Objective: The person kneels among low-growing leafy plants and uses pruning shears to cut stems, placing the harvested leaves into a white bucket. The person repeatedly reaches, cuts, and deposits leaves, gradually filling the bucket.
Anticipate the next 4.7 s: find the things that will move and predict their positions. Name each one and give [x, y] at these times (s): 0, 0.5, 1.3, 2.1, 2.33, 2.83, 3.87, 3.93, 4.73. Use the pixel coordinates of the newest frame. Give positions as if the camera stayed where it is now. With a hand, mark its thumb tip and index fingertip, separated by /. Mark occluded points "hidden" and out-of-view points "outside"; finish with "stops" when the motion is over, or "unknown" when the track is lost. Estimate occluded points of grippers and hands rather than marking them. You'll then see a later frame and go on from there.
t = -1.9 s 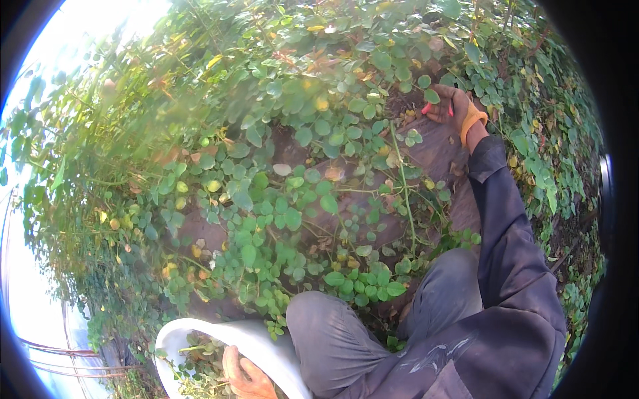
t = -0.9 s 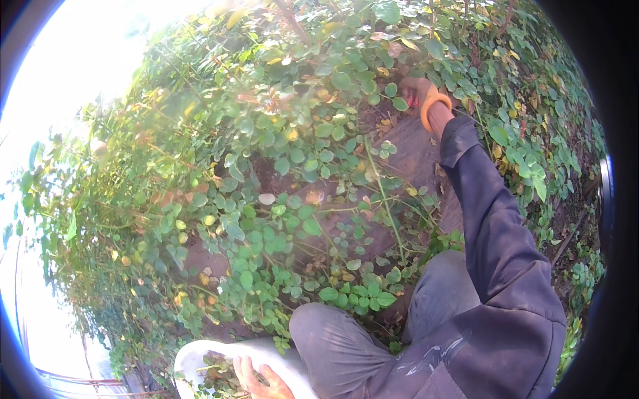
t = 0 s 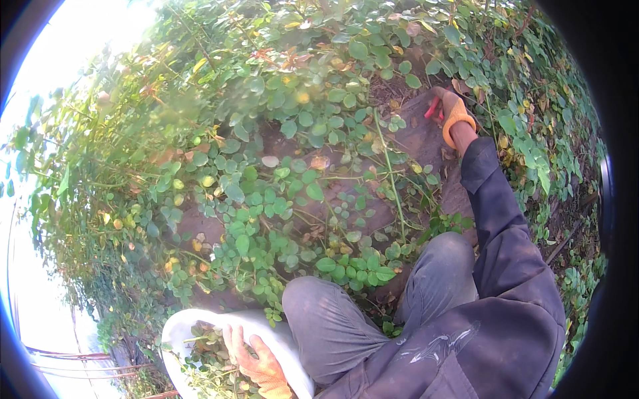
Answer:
red-handled pruning shears: [434, 105] [433, 109] [450, 154] [366, 287] [369, 284] [373, 280] [430, 96] [429, 98] [414, 122]
dry brown twig: hidden hidden [452, 107] [324, 270] [334, 270] [279, 276] [218, 371] [218, 371] hidden
left hand: [251, 339]/[238, 328] [251, 339]/[236, 327] [248, 341]/[231, 329] [332, 302]/[330, 276] [351, 306]/[354, 268] [291, 297]/[298, 282] [181, 366]/[180, 361] [182, 363]/[180, 358] [212, 342]/[200, 334]
right hand: [432, 91]/[430, 104] [431, 92]/[429, 106] [451, 155]/[433, 145] [379, 312]/[368, 316] [374, 306]/[374, 312] [387, 292]/[358, 293] [437, 82]/[426, 84] [435, 84]/[425, 86] [419, 109]/[407, 111]

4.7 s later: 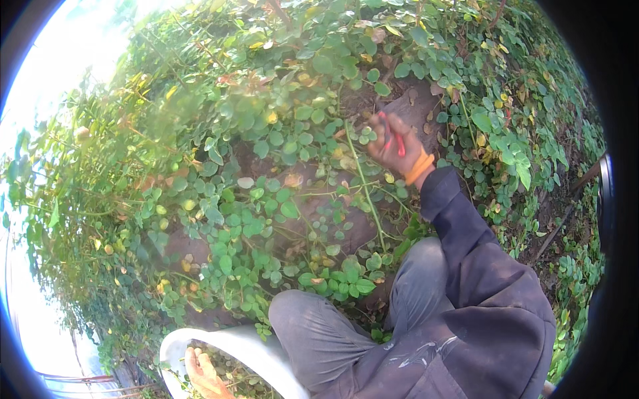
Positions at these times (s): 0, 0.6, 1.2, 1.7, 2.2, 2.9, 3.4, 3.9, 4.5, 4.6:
red-handled pruning shears: [387, 130] [363, 204] [322, 329] [370, 222] [468, 161] [469, 158] [413, 209] [409, 205] [441, 162] [449, 152]
dry brown twig: [357, 125] [309, 180] [198, 345] hidden hidden hidden hidden hidden hidden hidden
left hand: [207, 359]/[196, 352] [197, 325]/[166, 308] [200, 326]/[209, 303] [177, 379]/[174, 371] [190, 367]/[182, 358] [222, 345]/[210, 331] [244, 334]/[235, 318] [249, 333]/[241, 319] stops
right hand: [392, 115]/[380, 119] [364, 221]/[349, 223] [337, 343]/[329, 331] [373, 243]/[351, 231] [469, 153]/[456, 141] [466, 152]/[453, 145] [414, 214]/[405, 213] [409, 209]/[397, 210] [438, 184]/[423, 172] [445, 174]/[428, 162]

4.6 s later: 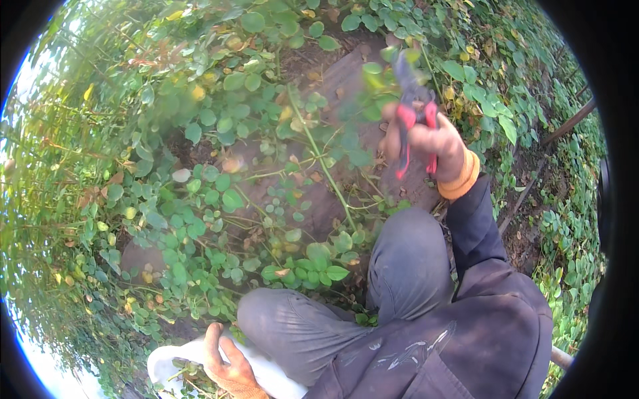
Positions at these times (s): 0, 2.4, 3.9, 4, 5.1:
red-handled pruning shears: [416, 108] [393, 134] [396, 134] stops
left hand: [221, 340]/[213, 328] [347, 202]/[347, 198] [334, 174]/[337, 142] [336, 174]/[342, 143] [324, 169]/[316, 152]
right hand: [416, 132]/[392, 120] [385, 143]/[369, 134] stops

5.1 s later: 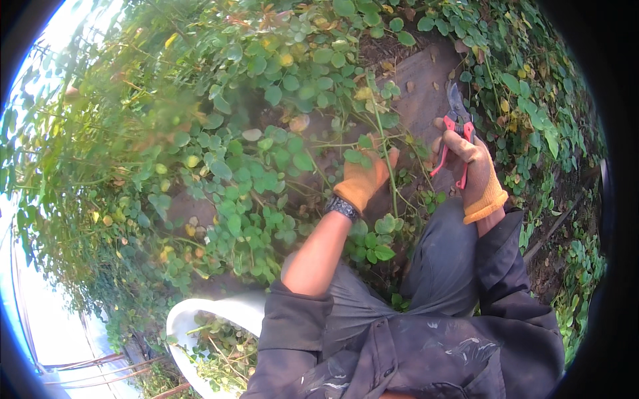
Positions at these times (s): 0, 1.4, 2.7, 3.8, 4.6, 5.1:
red-handled pruning shears: [459, 128] [463, 128] [460, 130] [459, 133] [422, 195] [442, 171]
left hand: [385, 154]/[379, 138] [359, 169]/[353, 143] [345, 180]/[345, 175] [350, 157]/[348, 150] [364, 148]/[360, 126] [375, 160]/[371, 148]
right hand: [449, 133]/[437, 125] [451, 137]/[441, 122] [449, 139]/[438, 126] [451, 140]/[439, 130] [424, 199]/[419, 197] [444, 189]/[445, 187]

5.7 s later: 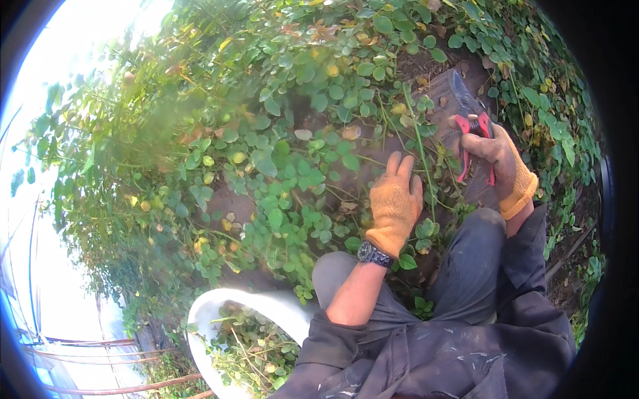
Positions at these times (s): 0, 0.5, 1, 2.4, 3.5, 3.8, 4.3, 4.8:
red-handled pruning shears: [472, 122] [427, 152] [387, 201] [420, 145] [348, 156] [388, 152] [403, 160] [410, 165]
long green leafy rose stem: [515, 90] [515, 90] [515, 90] [515, 90] [515, 90] [511, 87] [530, 117] [526, 111]
left hand: [416, 178]/[408, 158] [392, 161]/[391, 144] [394, 179]/[412, 177] [322, 156]/[340, 144] [350, 141]/[350, 126] [403, 142]/[397, 121] [422, 163]/[416, 137] [428, 168]/[420, 144]
right hand: [469, 139]/[455, 125] [421, 173]/[409, 158] [417, 234]/[384, 231] [413, 181]/[400, 155] [547, 155]/[570, 155] [521, 105]/[532, 96] [569, 144]/[567, 133] [560, 267]/[565, 260]

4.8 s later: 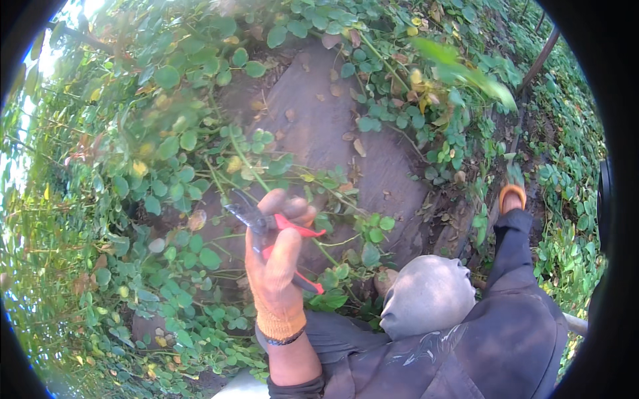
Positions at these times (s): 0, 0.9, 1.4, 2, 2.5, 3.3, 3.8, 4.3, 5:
red-handled pruning shears: [270, 234] [324, 224] [392, 96] [355, 80] [355, 73] [353, 205] [352, 240] [342, 190] [350, 68]
long green leafy rose stem: [399, 78] [386, 75] [388, 88] [396, 66] [388, 67] [393, 68] [393, 68] [386, 63] [394, 62]
left hand: [290, 231]/[274, 196] [346, 216]/[337, 182] [406, 78]/[406, 79] [368, 62]/[372, 68] [366, 58]/[370, 67] [375, 194]/[365, 184] [368, 233]/[366, 209] [360, 170]/[360, 160] [355, 51]/[363, 59]
right hand: [504, 185]/[506, 175] [400, 66]/[402, 51] [397, 83]/[388, 71] [416, 56]/[404, 44] [413, 66]/[397, 60] unknown

